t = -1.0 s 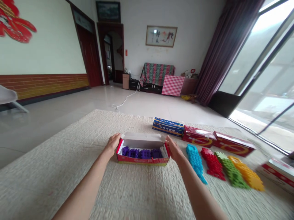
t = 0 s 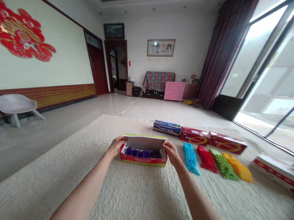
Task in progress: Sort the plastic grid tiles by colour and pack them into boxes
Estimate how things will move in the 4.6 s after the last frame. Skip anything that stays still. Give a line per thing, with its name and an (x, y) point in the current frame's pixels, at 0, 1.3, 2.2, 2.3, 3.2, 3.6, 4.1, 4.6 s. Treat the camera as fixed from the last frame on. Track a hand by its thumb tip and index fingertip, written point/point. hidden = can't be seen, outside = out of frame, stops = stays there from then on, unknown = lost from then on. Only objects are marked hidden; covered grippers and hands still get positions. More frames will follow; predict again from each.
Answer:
red and yellow-green cardboard box: (144, 152) (142, 155) (143, 155) (143, 155) (144, 155) (140, 142) (133, 125) (131, 123)
left hand: (127, 143)/(127, 140) (121, 145)/(122, 141) (124, 150)/(124, 144) (124, 151)/(124, 145) (127, 159)/(130, 148) (125, 144)/(130, 139) (124, 126)/(126, 122) (141, 124)/(144, 119)
right hand: (163, 145)/(163, 143) (162, 154)/(161, 150) (161, 155)/(161, 148) (161, 156)/(161, 149) (161, 163)/(166, 153) (155, 152)/(157, 144) (145, 134)/(146, 125) (159, 129)/(160, 120)

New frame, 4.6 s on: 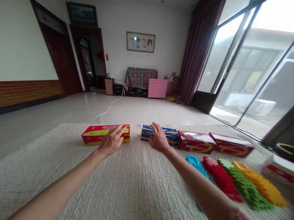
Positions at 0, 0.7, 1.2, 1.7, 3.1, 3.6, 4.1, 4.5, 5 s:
dark blue cardboard box: (160, 134) (153, 141) (146, 202) (151, 206) (149, 199) (146, 203) (142, 196) (141, 195) (148, 191)
left hand: (121, 136)/(126, 128) (139, 140)/(142, 138) outside/(125, 196) outside/(131, 200) (132, 172)/(126, 156) (127, 207)/(137, 185) (120, 192)/(130, 179) (96, 199)/(116, 183) (120, 186)/(128, 176)
right hand: (150, 140)/(150, 126) (156, 145)/(152, 133) outside/(147, 189) outside/(170, 200) (182, 200)/(175, 179) (190, 188)/(179, 176) (191, 186)/(185, 176) (182, 187)/(180, 184) (193, 191)/(185, 182)

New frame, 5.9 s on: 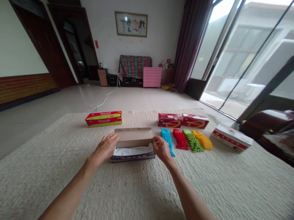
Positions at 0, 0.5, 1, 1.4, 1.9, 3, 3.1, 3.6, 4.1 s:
light blue plastic grid tile: hidden hidden (167, 151) (167, 151) (167, 150) (116, 152) stops
right hand: (155, 142)/(153, 139) (165, 141)/(162, 139) (170, 152)/(167, 145) (169, 153)/(168, 146) (172, 153)/(169, 150) (119, 149)/(116, 152) stops

